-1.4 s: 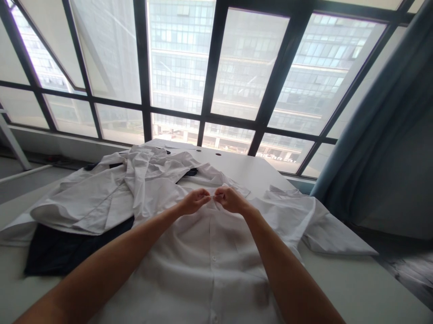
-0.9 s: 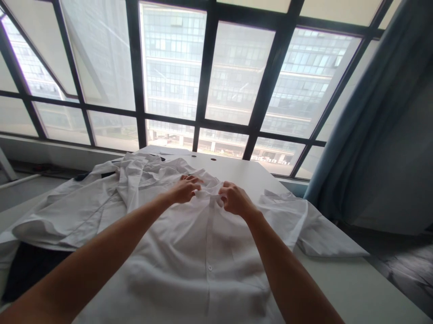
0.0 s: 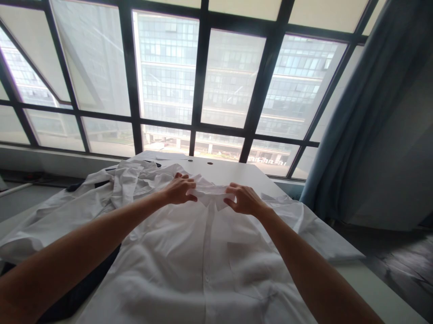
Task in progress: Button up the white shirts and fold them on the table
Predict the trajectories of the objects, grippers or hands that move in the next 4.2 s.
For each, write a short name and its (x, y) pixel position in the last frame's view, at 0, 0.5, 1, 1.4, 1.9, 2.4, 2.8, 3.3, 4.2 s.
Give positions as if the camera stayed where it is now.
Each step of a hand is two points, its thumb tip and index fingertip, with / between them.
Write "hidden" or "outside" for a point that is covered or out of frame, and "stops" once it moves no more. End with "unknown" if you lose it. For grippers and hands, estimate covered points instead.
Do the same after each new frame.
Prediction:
white button-up shirt: (206, 261) (204, 264) (203, 269) (203, 270) (203, 262) (204, 256) (203, 261) (204, 261) (203, 253)
right hand: (224, 199)/(225, 197) (205, 206)/(210, 209) (205, 209)/(211, 210) (207, 206)/(212, 206) (223, 199)/(222, 200) (200, 191)/(204, 198) (200, 196)/(201, 207) (236, 209)/(233, 203) (239, 191)/(243, 186)

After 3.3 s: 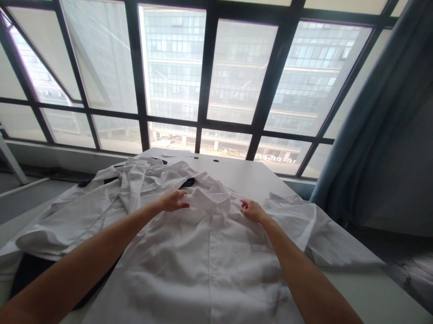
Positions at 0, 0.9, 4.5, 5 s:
left hand: (190, 206)/(189, 198) (176, 181)/(176, 177) (171, 190)/(169, 187) (169, 187)/(165, 188)
right hand: (243, 209)/(239, 202) (246, 190)/(251, 185) outside/(229, 300) outside/(214, 291)

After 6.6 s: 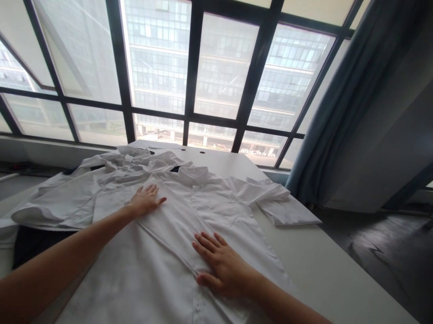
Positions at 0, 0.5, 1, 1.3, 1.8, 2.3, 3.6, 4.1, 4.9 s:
white button-up shirt: (189, 241) (193, 234) (194, 230) (189, 245) (189, 259) (185, 261) (187, 230) (187, 225) (187, 252)
left hand: (164, 196)/(160, 186) (157, 197)/(156, 188) (158, 197)/(158, 189) (147, 181)/(157, 185) (155, 243)/(150, 244) (147, 237)/(142, 241) (165, 285)/(185, 244) (166, 284)/(187, 252) (143, 220)/(144, 208)
right hand: (196, 282)/(190, 244) (254, 188)/(262, 187) unknown

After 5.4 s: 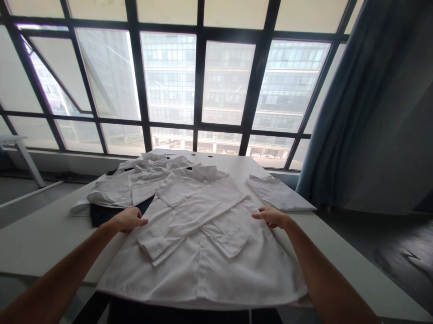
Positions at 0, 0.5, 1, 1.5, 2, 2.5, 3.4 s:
white button-up shirt: (203, 232) (207, 233) (214, 236) (207, 237) (202, 238) (203, 239) (202, 231)
left hand: (151, 221)/(140, 221) (167, 218)/(168, 218) (192, 231)/(197, 225) (191, 218)/(194, 211) (192, 225)/(196, 211) (196, 214)/(197, 217) (196, 210)/(200, 207)
right hand: (251, 216)/(255, 215) (252, 221)/(255, 220) (250, 217)/(245, 210) (232, 221)/(227, 210) (212, 233)/(205, 221) (205, 235)/(203, 222) (192, 230)/(191, 217)

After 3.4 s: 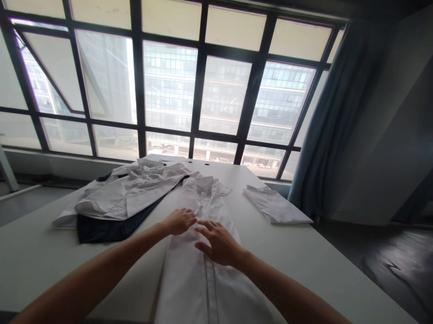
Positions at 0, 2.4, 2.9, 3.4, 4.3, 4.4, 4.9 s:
white button-up shirt: (203, 245) (203, 225) (202, 224) (202, 228) (210, 229) (210, 228) (206, 239)
left hand: (197, 222)/(199, 217) (195, 181)/(193, 179) (197, 176)/(190, 177) (192, 181)/(190, 182) (224, 191)/(222, 187) (224, 191)/(221, 187) (205, 204)/(207, 199)
right hand: (194, 245)/(193, 230) (185, 254)/(183, 237) (187, 247)/(183, 239) (184, 257)/(185, 241) (183, 256)/(186, 240) (183, 257)/(185, 238) (187, 246)/(185, 232)

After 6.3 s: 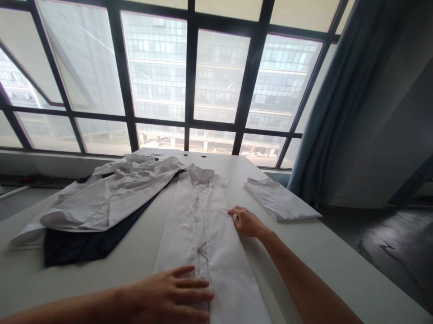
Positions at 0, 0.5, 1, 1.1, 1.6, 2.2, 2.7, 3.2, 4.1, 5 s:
white button-up shirt: (203, 245) (203, 247) (206, 197) (198, 215) (199, 220) (198, 225) (196, 226) (197, 231) (202, 255) (204, 247)
left hand: outside/(215, 316) (157, 268)/(183, 252) (162, 201)/(173, 210) (172, 205)/(175, 215) (178, 213)/(175, 208) (164, 246)/(163, 223) (197, 248)/(204, 229) (186, 255)/(188, 233) (177, 235)/(178, 218) (184, 244)/(190, 226)
right hand: (235, 220)/(227, 214) (237, 243)/(222, 223) (242, 219)/(237, 233) (231, 223)/(237, 239) (227, 229)/(240, 233) (235, 257)/(229, 239) (200, 233)/(201, 214) (216, 229)/(220, 217) (199, 218)/(201, 206) (214, 220)/(218, 209)

